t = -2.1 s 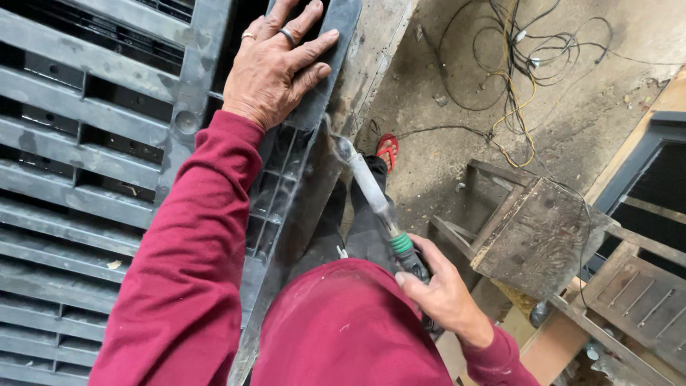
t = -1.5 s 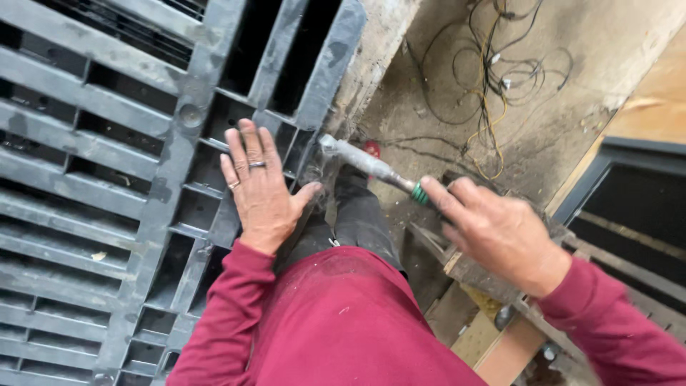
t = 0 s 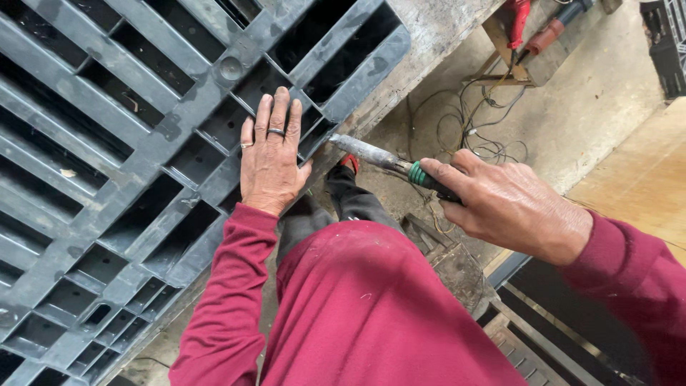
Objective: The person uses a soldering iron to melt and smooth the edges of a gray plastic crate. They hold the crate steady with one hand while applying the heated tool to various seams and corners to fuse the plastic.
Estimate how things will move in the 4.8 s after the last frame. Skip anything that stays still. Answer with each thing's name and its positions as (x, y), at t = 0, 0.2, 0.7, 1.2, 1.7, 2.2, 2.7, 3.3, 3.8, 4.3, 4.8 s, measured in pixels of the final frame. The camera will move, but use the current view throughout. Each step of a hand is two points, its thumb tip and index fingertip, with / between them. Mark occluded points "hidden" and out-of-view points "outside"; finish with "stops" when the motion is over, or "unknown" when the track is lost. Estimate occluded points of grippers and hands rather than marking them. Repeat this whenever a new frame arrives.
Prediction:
soldering iron with green collar: (401, 167) (403, 167) (403, 163) (408, 161) (408, 158) (400, 162) (405, 158) (401, 160) (406, 155) (427, 149) (380, 216)
right hand: (442, 210)/(422, 157) (446, 208)/(426, 156) (445, 203)/(426, 154) (451, 198)/(430, 149) (454, 196)/(434, 148) (452, 193)/(422, 153) (453, 195)/(428, 148) (453, 189)/(424, 150) (452, 191)/(429, 144) (461, 199)/(455, 157) (405, 251)/(390, 228)

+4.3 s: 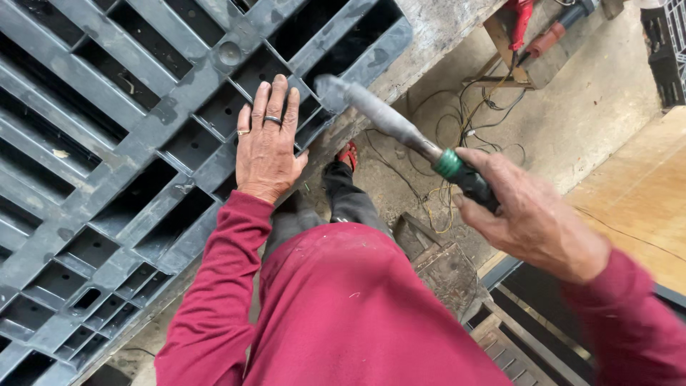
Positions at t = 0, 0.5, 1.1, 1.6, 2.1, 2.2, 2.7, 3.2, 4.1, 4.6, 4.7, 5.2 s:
soldering iron with green collar: (427, 149) (375, 213) (391, 197) (382, 206) (395, 197) (396, 197) (398, 193) (395, 182) (317, 207) (306, 197) (306, 195) (312, 193)
left hand: (304, 152)/(293, 89) (304, 154)/(292, 87) (304, 153)/(291, 87) (304, 152)/(293, 85) (304, 154)/(290, 87) (303, 155)/(289, 88) (306, 155)/(292, 89) (303, 147)/(284, 78) (307, 124)/(295, 72) (313, 122)/(305, 71) (313, 121)/(305, 69) (311, 117)/(303, 65)
right hand: (457, 203)/(454, 159) (397, 249)/(384, 226) (410, 231)/(397, 208) (403, 237)/(387, 215) (407, 234)/(401, 202) (410, 247)/(417, 199) (429, 238)/(412, 202) (423, 235)/(411, 193) (324, 229)/(310, 221) (315, 219)/(296, 212) (316, 216)/(296, 216) (325, 216)/(302, 208)

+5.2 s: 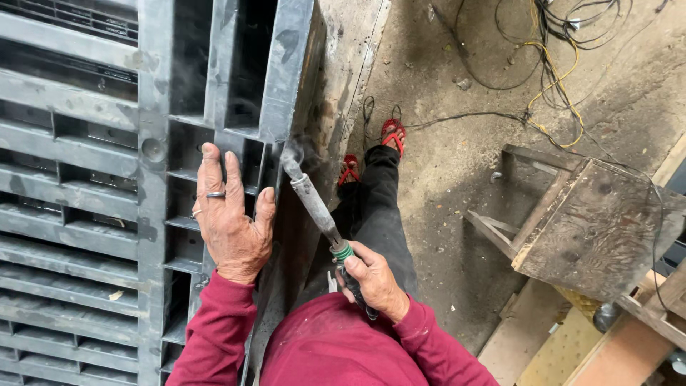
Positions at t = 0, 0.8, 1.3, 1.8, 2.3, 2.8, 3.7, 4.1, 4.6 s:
soldering iron with green collar: (333, 236) (329, 237) (331, 235) (335, 238) (349, 229) (340, 236) (316, 237) (309, 238) (306, 238)
left hand: (270, 189)/(229, 153) (269, 189)/(228, 152) (266, 189)/(225, 153) (264, 191)/(222, 154) (259, 196)/(218, 161) (249, 193)/(216, 159) (246, 186)/(211, 154) (243, 184)/(208, 151) (243, 180)/(206, 148)
right hand: (349, 259)/(334, 251) (345, 256)/(328, 253) (348, 251)/(329, 254) (350, 258)/(337, 252) (366, 268)/(363, 230) (358, 273)/(354, 234) (331, 269)/(318, 245) (322, 265)/(309, 244) (325, 261)/(300, 254)

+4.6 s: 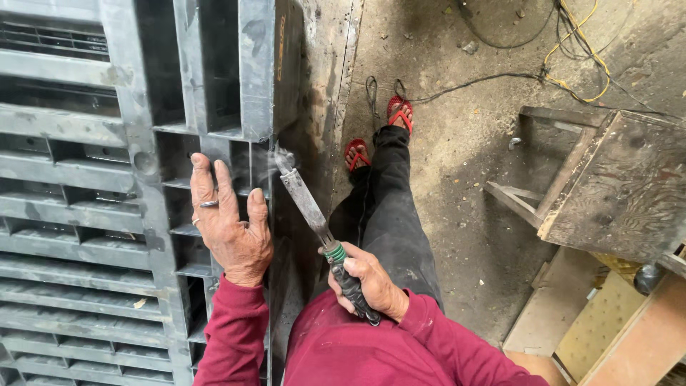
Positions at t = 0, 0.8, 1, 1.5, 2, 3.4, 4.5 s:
soldering iron with green collar: (326, 237) (332, 232) (331, 235) (359, 246) (354, 252) (378, 212) (336, 306)
left hand: (259, 189)/(219, 161) (260, 190)/(223, 160) (257, 190)/(221, 160) (234, 199)/(200, 178) (239, 197)/(209, 180) (251, 377)/(278, 342) outside
right hand: (348, 259)/(322, 253) (356, 253)/(329, 247) (355, 256)/(328, 251) (380, 275)/(361, 261) (396, 266)/(364, 290) (403, 253)/(396, 208) (370, 328)/(340, 296)

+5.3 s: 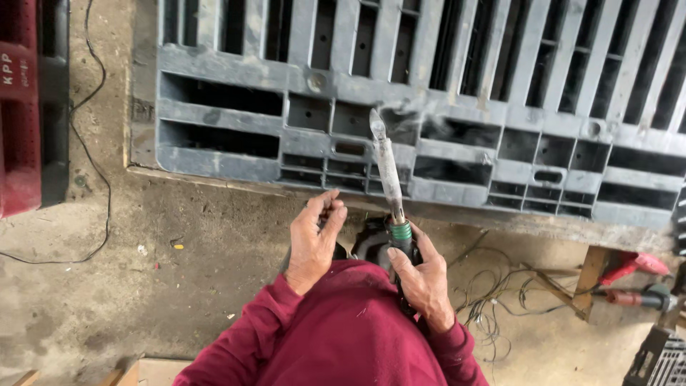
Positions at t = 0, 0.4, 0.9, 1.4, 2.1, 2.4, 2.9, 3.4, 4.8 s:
soldering iron with green collar: (398, 214) (382, 171) (379, 88) (390, 76) (378, 50) (377, 58) (357, 38) (439, 20) (539, 34)
left hand: (342, 211)/(338, 193) (343, 171)/(339, 153) (330, 125)/(317, 102) (337, 92)/(332, 62) (325, 17)/outside (324, 23)/outside (331, 24)/outside (422, 18)/outside (536, 12)/outside
right hand: (390, 250)/(403, 220) (378, 204)/(387, 177) (374, 119)/(382, 100) (382, 104)/(393, 85) (369, 76)/(382, 58) (366, 81)/(382, 65) (347, 58)/(360, 48) (428, 43)/(443, 29) (527, 50)/(537, 41)

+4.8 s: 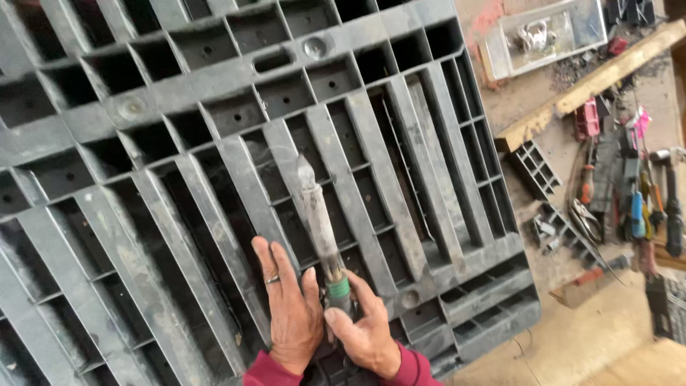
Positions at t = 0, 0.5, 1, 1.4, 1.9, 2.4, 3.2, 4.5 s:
soldering iron with green collar: (332, 268) (342, 254) (341, 255) (339, 243) (341, 306) (426, 303) (498, 222) (428, 331)
large gray plastic pallet crate: (225, 172) (225, 172) (225, 172) (225, 172) (225, 172) (225, 172) (241, 194) (215, 243)
left hand: (311, 274)/(272, 245) (314, 260)/(257, 226) (311, 261)/(257, 231) (300, 262)/(249, 227) (295, 238)/(237, 219) (295, 231)/(268, 199) (438, 254)/(447, 230) outside/(357, 364)
right hand: (328, 311)/(336, 269) (332, 301)/(338, 262) (335, 302)/(336, 264) (329, 288)/(334, 256) (333, 355)/(342, 312) (417, 344)/(428, 311) (493, 255)/(505, 227) (430, 372)/(432, 337)

